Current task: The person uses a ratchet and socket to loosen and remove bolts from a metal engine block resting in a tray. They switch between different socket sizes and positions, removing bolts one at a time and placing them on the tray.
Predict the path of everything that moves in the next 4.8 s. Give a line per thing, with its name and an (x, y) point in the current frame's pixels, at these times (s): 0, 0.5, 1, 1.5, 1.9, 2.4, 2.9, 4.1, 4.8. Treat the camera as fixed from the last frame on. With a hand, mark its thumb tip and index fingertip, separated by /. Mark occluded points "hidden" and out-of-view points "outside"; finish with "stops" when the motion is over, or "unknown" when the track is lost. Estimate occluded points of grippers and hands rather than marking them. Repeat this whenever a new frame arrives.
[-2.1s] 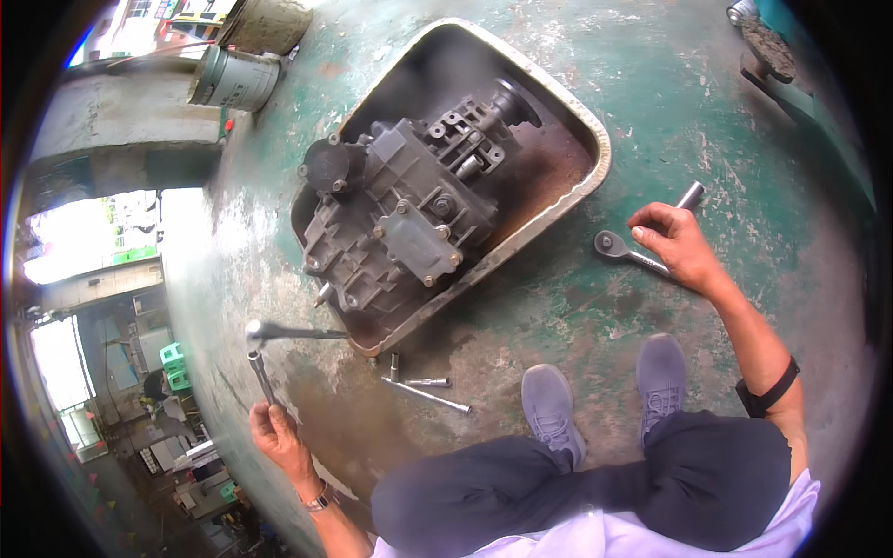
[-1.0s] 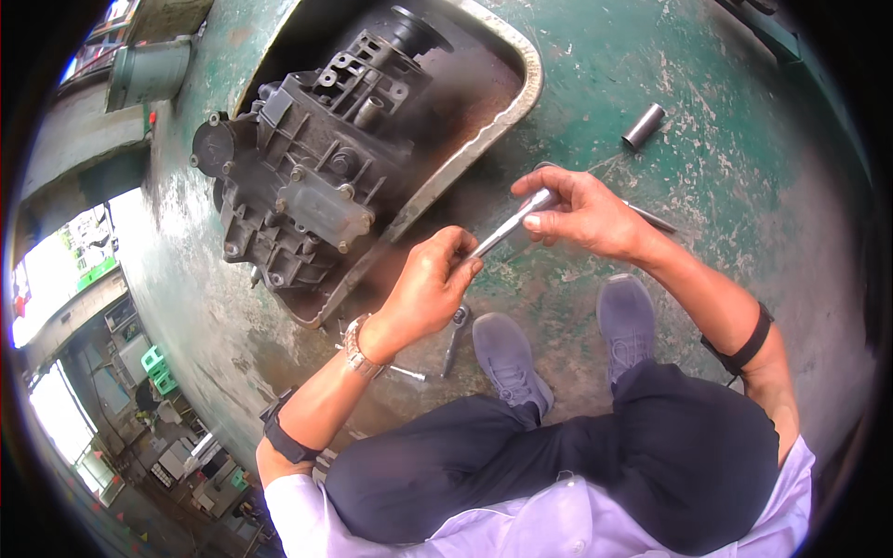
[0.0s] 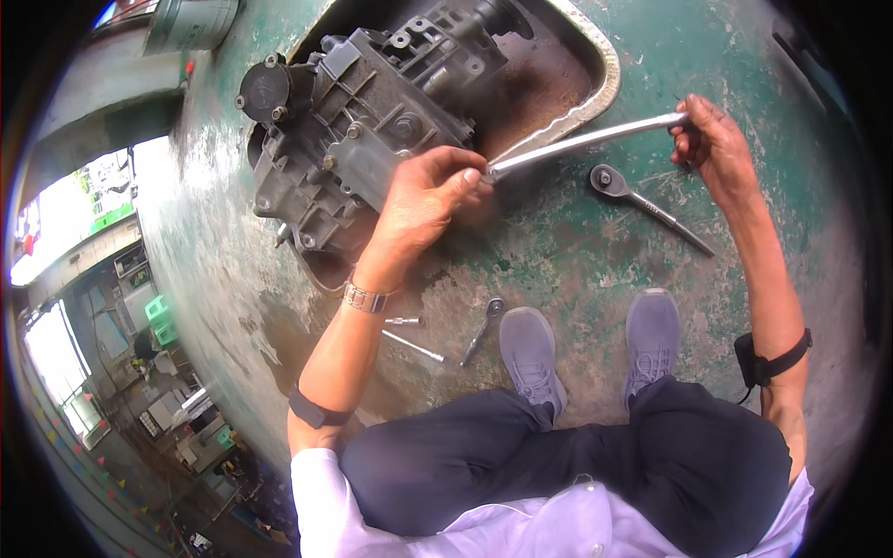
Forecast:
long steel extension bar: (586, 138) (557, 58) (535, 48) (635, 115) (555, 251) (543, 272) (544, 263) (558, 266) (558, 266)
small ratchet wrench: (481, 331) (481, 331) (481, 331) (481, 331) (481, 331) (488, 319) (484, 315) (540, 285) (539, 263)
left hand: (480, 172)/(483, 165) (446, 95)/(439, 64) (448, 92)/(440, 71) (445, 79)/(432, 54) (454, 251)/(454, 240) (487, 338)/(481, 321) (485, 323)/(478, 319) (548, 295)/(540, 289) (538, 273)/(528, 264)
right hand: (691, 98)/(677, 112) (670, 29)/(654, 41) (630, 3)/(622, 20) (731, 70)/(708, 75) (601, 220)/(598, 227) (603, 280)/(597, 247) (604, 269)/(599, 245) (540, 332)/(534, 291) (544, 297)/(546, 288)

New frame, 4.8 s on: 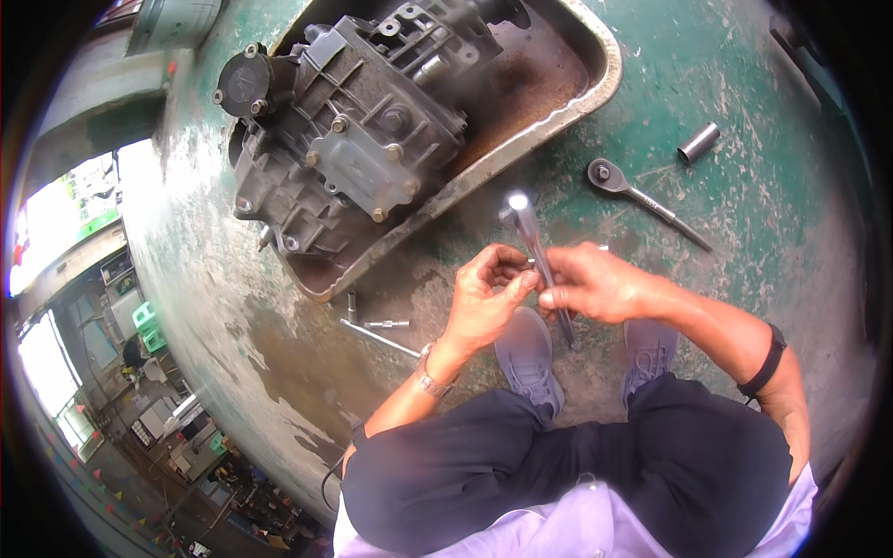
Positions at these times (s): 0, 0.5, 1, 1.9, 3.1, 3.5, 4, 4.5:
small ratchet wrench: (539, 262) (496, 133) (494, 121) (496, 124) (551, 247) (549, 247) (592, 227) (592, 227)
steel extension bar: (381, 339) (381, 339) (381, 339) (381, 339) (389, 343) (371, 355) (441, 194) outside
left hand: (536, 273)/(525, 263) (505, 267)/(499, 265) (500, 270)/(496, 268) (504, 275)/(500, 273) (392, 334)/(383, 339) (379, 347)/(372, 346) (467, 220)/(452, 195) (446, 85)/(430, 62)
right hand: (543, 298)/(544, 288) (480, 134)/(486, 148) (484, 131)/(494, 132) (484, 131)/(493, 135) (589, 249)/(582, 236) (582, 253)/(576, 239) (535, 302)/(521, 256) (636, 142)/(634, 132)

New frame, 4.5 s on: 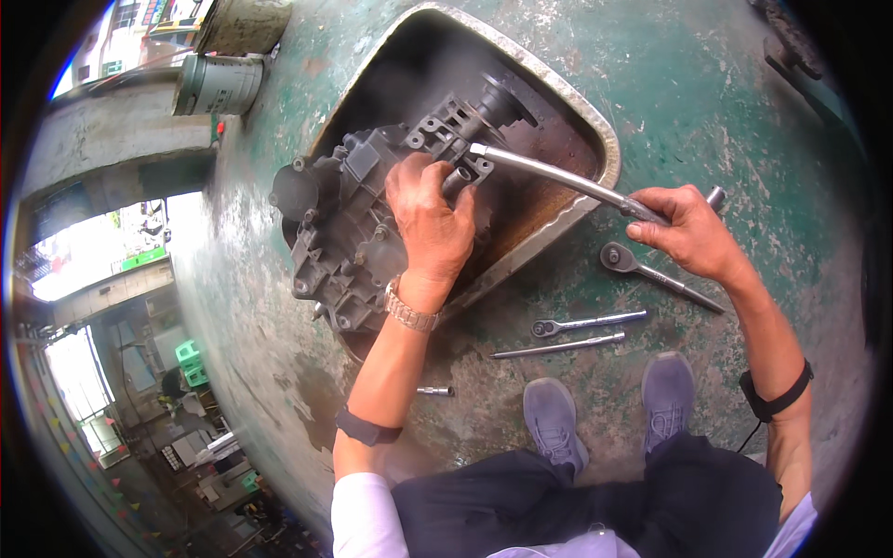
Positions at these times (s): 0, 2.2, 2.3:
steel extension bar: (569, 179) (532, 98) (533, 97)
right hand: (634, 232)/(634, 219) (582, 37)/(589, 46) (584, 37)/(590, 46)

